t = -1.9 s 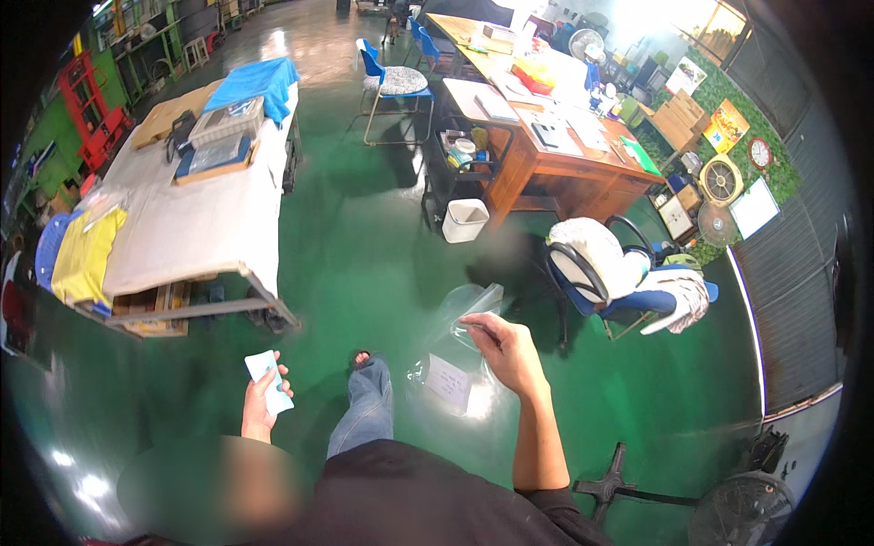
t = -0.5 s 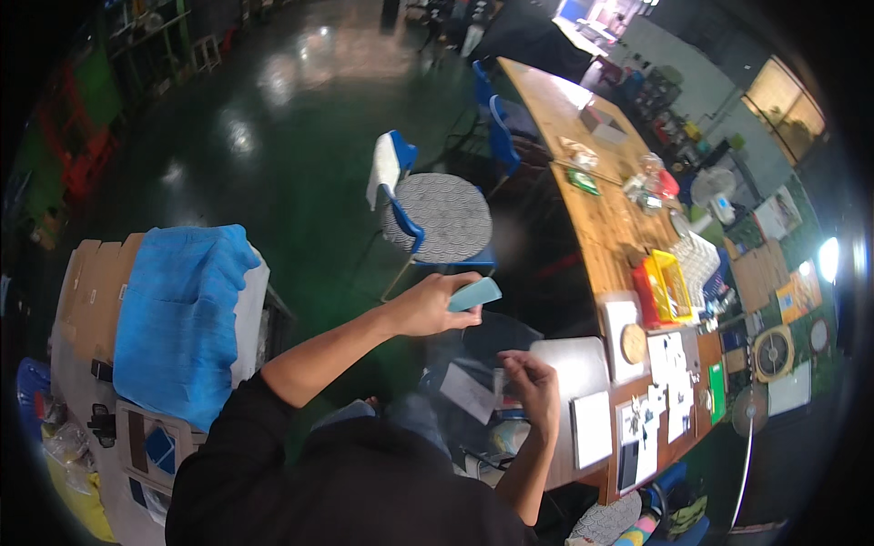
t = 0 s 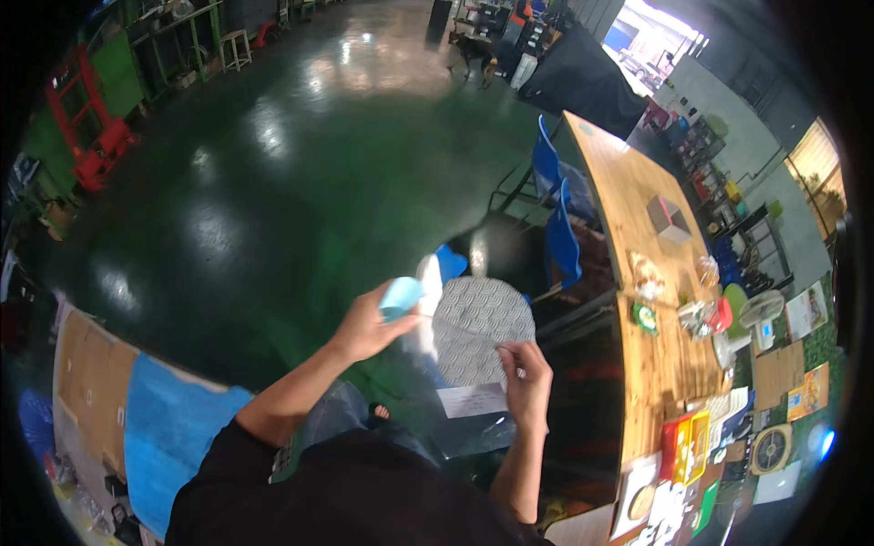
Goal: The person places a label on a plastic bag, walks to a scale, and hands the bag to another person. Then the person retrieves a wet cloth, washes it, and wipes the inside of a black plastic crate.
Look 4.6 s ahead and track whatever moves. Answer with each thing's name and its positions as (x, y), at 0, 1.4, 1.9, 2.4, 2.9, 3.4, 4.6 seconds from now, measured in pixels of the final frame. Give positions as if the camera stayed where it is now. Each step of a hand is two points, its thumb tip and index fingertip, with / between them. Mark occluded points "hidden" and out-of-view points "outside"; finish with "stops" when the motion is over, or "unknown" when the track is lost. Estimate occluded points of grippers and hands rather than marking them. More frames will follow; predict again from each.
clear plastic bag with white label: (468, 386) (439, 44) (483, 35) (481, 19) (501, 23) (497, 15) (531, 13)
light blue paper sheet: (400, 299) (385, 45) (455, 18) (452, 17) (483, 11) (477, 8) (507, 11)
left hand: (420, 320)/(420, 297) (387, 42)/(385, 43) (456, 16)/(460, 18) (452, 15)/(454, 18) (484, 9)/(486, 11) (477, 7)/(478, 8) (508, 10)/(509, 11)
right hand: (502, 355)/(504, 351) (450, 35)/(450, 35) (493, 32)/(494, 33) (488, 15)/(488, 15) (508, 20)/(509, 21) (504, 12)/(504, 12) (536, 12)/(536, 13)

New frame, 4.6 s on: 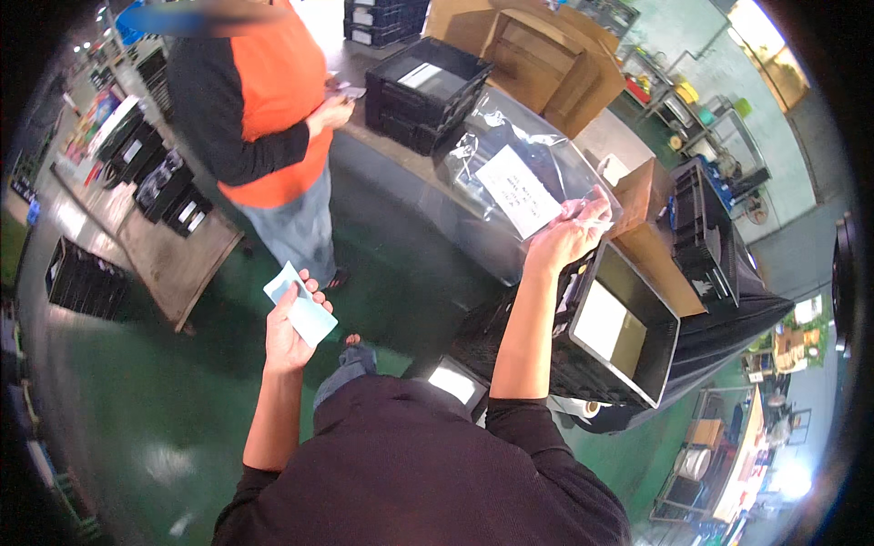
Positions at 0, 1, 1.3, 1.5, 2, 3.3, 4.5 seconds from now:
clear plastic bag with white label: (522, 184) (521, 145) (523, 148) (508, 157) (472, 155) stops
light blue paper sheet: (300, 304) (321, 242) (333, 250) (357, 256) (425, 207) (611, 204) hidden
left hand: (290, 285)/(305, 274) (321, 223)/(340, 224) (337, 233)/(356, 237) (368, 243)/(387, 253) (433, 188)/(458, 201) (480, 218)/(485, 221) (384, 224)/(379, 241)
right hand: (607, 202)/(593, 188) (610, 165)/(598, 154) (610, 170)/(601, 160) (596, 173)/(584, 166) (498, 219)/(523, 213) (616, 204)/(619, 205) (527, 134)/(551, 125)

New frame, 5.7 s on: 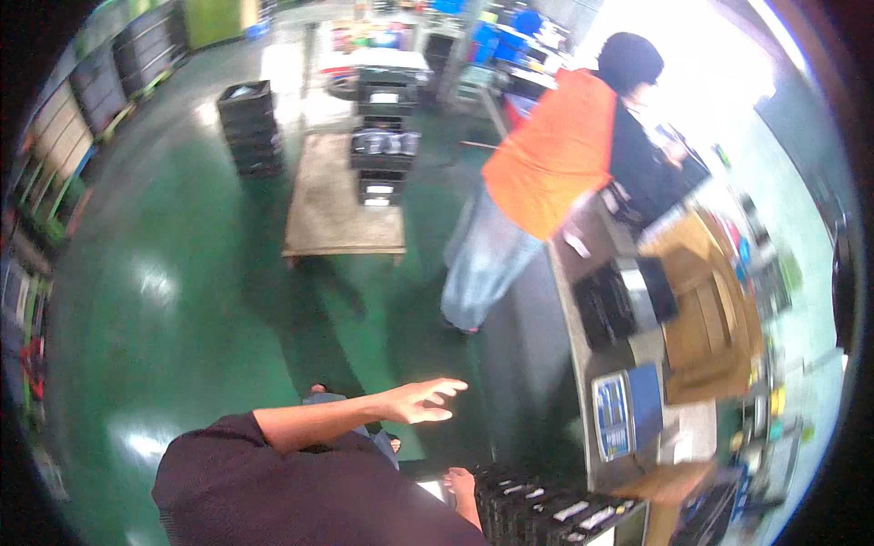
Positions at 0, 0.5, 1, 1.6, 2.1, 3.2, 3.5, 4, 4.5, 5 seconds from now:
left hand: (444, 416)/(461, 389) (53, 314)/(62, 310) (47, 197)/(53, 195) (109, 82)/(113, 82) (142, 43)/(144, 44) outside outside outside (279, 11)/(279, 14) outside/(288, 1)
right hand: (449, 472)/(448, 470) (355, 378)/(352, 384) (296, 285)/(299, 287) (233, 155)/(234, 154) (198, 95)/(198, 98) (281, 57)/(282, 58) (285, 24)/(285, 25) (303, 37)/(304, 38) (310, 7)/(310, 8) (320, 21)/(322, 22)

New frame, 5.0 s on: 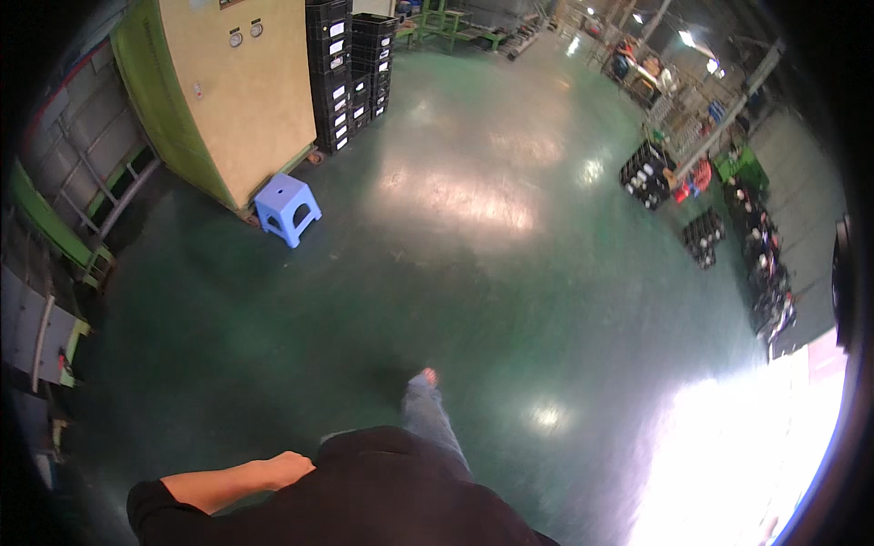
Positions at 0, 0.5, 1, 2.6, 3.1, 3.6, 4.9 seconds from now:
white paper crate label: (336, 29) (336, 29) (336, 29) (332, 34) (339, 32) (359, 50) hidden
left hand: (309, 485)/(305, 484) (378, 224)/(379, 226) (390, 74)/(386, 76) unknown
right hand: (470, 511)/(473, 509) (498, 149)/(495, 148) (469, 149)/(468, 151) (332, 33)/(332, 31) (342, 34)/(342, 32) (365, 45)/(363, 44) (430, 126)/(434, 126)

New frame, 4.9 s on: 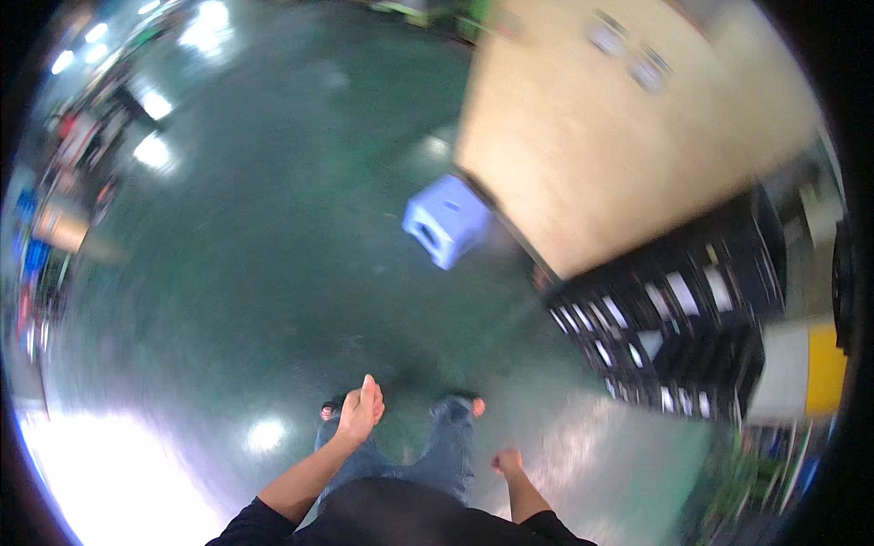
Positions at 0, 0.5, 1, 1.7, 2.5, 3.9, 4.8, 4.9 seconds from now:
white paper crate label: hidden (114, 429) (69, 408) (41, 296) hidden (20, 348) hidden hidden
left hand: (365, 378)/(372, 408) (141, 419)/(144, 406) (80, 407)/(80, 403) (50, 299)/(50, 296) (35, 290)/(37, 290) (22, 348)/(23, 349) (42, 407)/(43, 408) (45, 413)/(45, 414)
right hand: (496, 451)/(493, 457) (295, 356)/(298, 356) (108, 323)/(110, 324) (126, 262)/(128, 260) (83, 253)/(85, 255) (45, 321)/(46, 321) (38, 366)/(38, 365) (36, 378)/(36, 378)

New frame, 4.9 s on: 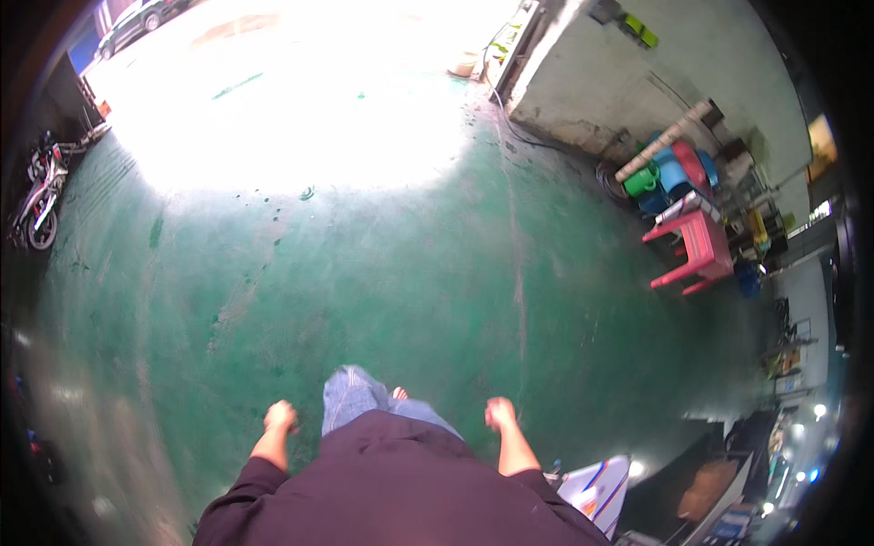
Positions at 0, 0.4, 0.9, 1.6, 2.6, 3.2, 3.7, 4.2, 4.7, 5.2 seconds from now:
grey cloth rag: hidden hidden hidden outside outside outside outside (460, 5) (451, 32) (446, 36)
left hand: (294, 414)/(290, 416) (299, 237)/(296, 241) (390, 71)/(388, 74) (425, 6)/(424, 10) (449, 10)/(448, 13) (448, 16)/(447, 19) (460, 21)/(459, 25) (447, 27)/(447, 30) (445, 36)/(445, 37) (439, 38)/(438, 40)
right hand: (488, 408)/(487, 409) (465, 180)/(462, 179) (481, 110)/(482, 113) outside outside/(536, 0) outside unknown

